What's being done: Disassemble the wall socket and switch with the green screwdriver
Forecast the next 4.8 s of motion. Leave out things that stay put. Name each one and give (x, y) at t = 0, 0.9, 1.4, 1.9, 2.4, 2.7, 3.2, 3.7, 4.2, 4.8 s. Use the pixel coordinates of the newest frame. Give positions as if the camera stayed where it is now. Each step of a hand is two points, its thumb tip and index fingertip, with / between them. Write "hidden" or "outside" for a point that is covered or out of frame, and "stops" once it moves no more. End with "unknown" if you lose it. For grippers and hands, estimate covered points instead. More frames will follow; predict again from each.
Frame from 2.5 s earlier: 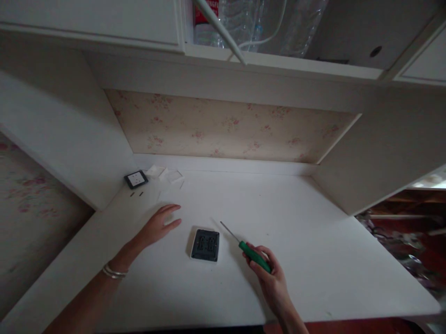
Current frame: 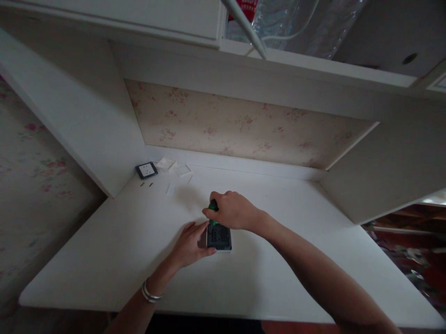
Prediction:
green-handled screwdriver: (213, 212) (214, 217) (212, 218) (214, 217) (211, 219) (213, 214) (213, 220) stops
white plastic back box: (207, 238) (206, 239) (218, 251) stops
right hand: (206, 209)/(214, 204) (205, 207)/(214, 199) (209, 214)/(206, 213) (211, 219)/(204, 211) (207, 214)/(208, 207) (206, 216)/(206, 209) (210, 216)/(205, 211) (209, 220)/(203, 212) (203, 216)/(206, 215) (208, 226)/(201, 217)

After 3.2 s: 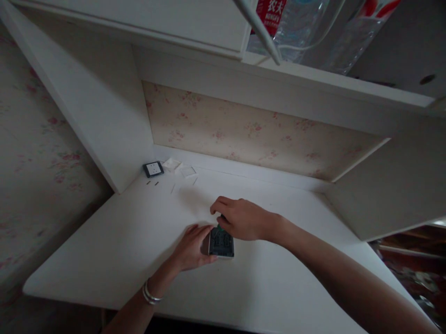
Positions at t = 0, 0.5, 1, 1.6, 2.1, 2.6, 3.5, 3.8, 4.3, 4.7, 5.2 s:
right hand: (219, 220)/(213, 214) (217, 224)/(211, 215) (212, 219)/(214, 218) (216, 229)/(209, 220) (213, 220)/(214, 215) (218, 224)/(210, 217) (217, 228)/(215, 222) (218, 232)/(211, 224) (215, 225)/(215, 224) (214, 226)/(214, 223) (216, 228)/(212, 226)

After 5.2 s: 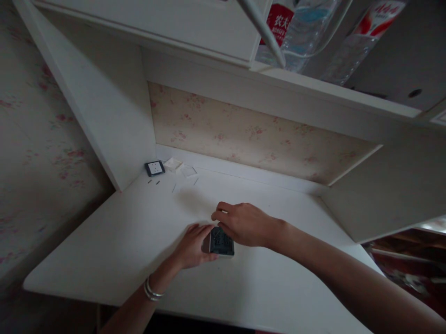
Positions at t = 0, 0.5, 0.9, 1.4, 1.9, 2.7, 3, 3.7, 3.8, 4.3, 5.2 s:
green-handled screwdriver: (222, 225) (229, 225) (245, 229) (248, 231) (246, 233) (244, 230) (245, 225) stops
white plastic back box: (222, 256) (221, 256) (211, 243) (211, 242) (212, 242) (223, 255) stops
right hand: (222, 224)/(217, 223) (229, 219)/(226, 220) (247, 220)/(245, 222) (247, 229)/(245, 231) (246, 226)/(243, 228) (245, 224)/(241, 226) (242, 229)/(239, 222) (241, 222)/(238, 223) (246, 227)/(237, 228) (247, 225)/(234, 226) (244, 227)/(234, 219)

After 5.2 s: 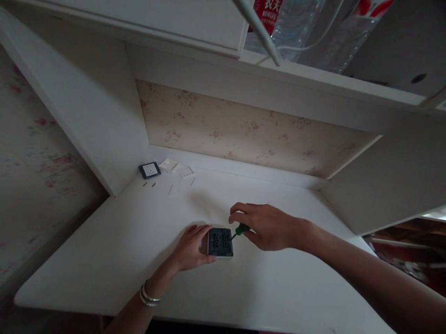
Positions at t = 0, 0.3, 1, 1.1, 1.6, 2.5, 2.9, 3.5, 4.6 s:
green-handled screwdriver: (240, 229) (240, 230) (240, 233) (240, 230) (239, 237) (261, 222) (264, 232) (257, 235) (243, 234)
right hand: (240, 230)/(230, 222) (242, 230)/(229, 222) (242, 227)/(231, 224) (242, 232)/(229, 221) (237, 232)/(235, 229) (275, 226)/(266, 224) (267, 229)/(266, 230) (260, 231)/(259, 234) (244, 238)/(233, 227)

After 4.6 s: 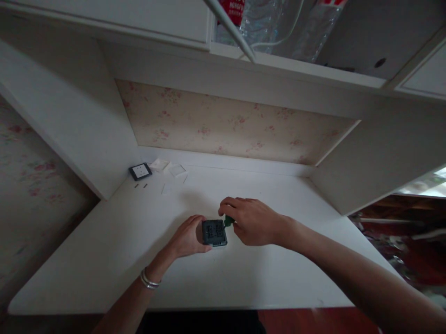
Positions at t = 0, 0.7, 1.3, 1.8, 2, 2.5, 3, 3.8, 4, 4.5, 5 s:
green-handled screwdriver: (229, 221) (229, 218) (236, 215) (245, 223) (236, 232) (235, 237) stops
dark square socket module: (214, 232) (215, 231) (214, 230) (212, 222) (206, 220) (216, 225) (213, 222) (206, 224) (206, 224) (204, 226) (204, 227)
silver screw: hidden hidden hidden hidden hidden hidden (204, 220) (196, 222) (197, 223) (197, 226) (197, 227)
silver screw: hidden hidden hidden hidden hidden hidden (224, 220) (216, 219) (217, 221) (214, 225) (214, 226)
left hand: (207, 248)/(208, 221) (209, 247)/(208, 214) (208, 245)/(209, 217) (205, 235)/(203, 211) (202, 233)/(199, 210) (210, 240)/(208, 213) (208, 235)/(204, 209) (196, 226)/(196, 212) (197, 227)/(200, 219) (196, 226)/(197, 225) (198, 226)/(195, 228)
right hand: (231, 225)/(221, 217) (229, 220)/(219, 213) (252, 216)/(239, 219) (254, 229)/(249, 225) (243, 243)/(238, 235) (239, 224)/(232, 222) (226, 222)/(221, 214) (218, 224)/(215, 216) (219, 223)/(217, 216) (213, 226)/(213, 224) (212, 227)/(215, 226)

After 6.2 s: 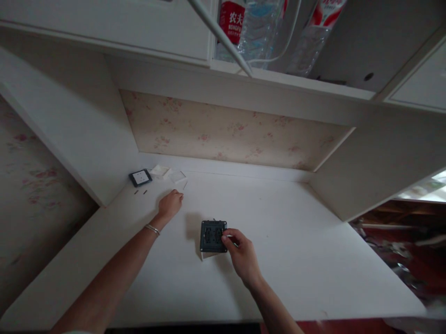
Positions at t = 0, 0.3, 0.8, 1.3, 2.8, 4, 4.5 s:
dark square socket module: (213, 236) (217, 238) (226, 240) (221, 226) (167, 226) (183, 192) (183, 186)
white plastic back box: (208, 254) (208, 254) (208, 254) (208, 254) (208, 254) (208, 241) (206, 231)
silver screw: (181, 194) (178, 192) (173, 189) (168, 186) (168, 186) hidden hidden
silver screw: hidden hidden hidden hidden (204, 212) (164, 188) (164, 188)
left hand: (181, 198)/(183, 198) (184, 197)/(189, 193) (199, 185)/(198, 182) (206, 209)/(210, 216) (162, 224)/(164, 227) (181, 193)/(180, 193) (180, 187)/(180, 191)
right hand: (224, 236)/(222, 235) (227, 238)/(225, 238) (236, 240)/(234, 241) (231, 226)/(229, 226) (195, 211)/(192, 211) (213, 252)/(212, 246) (207, 244)/(208, 249)

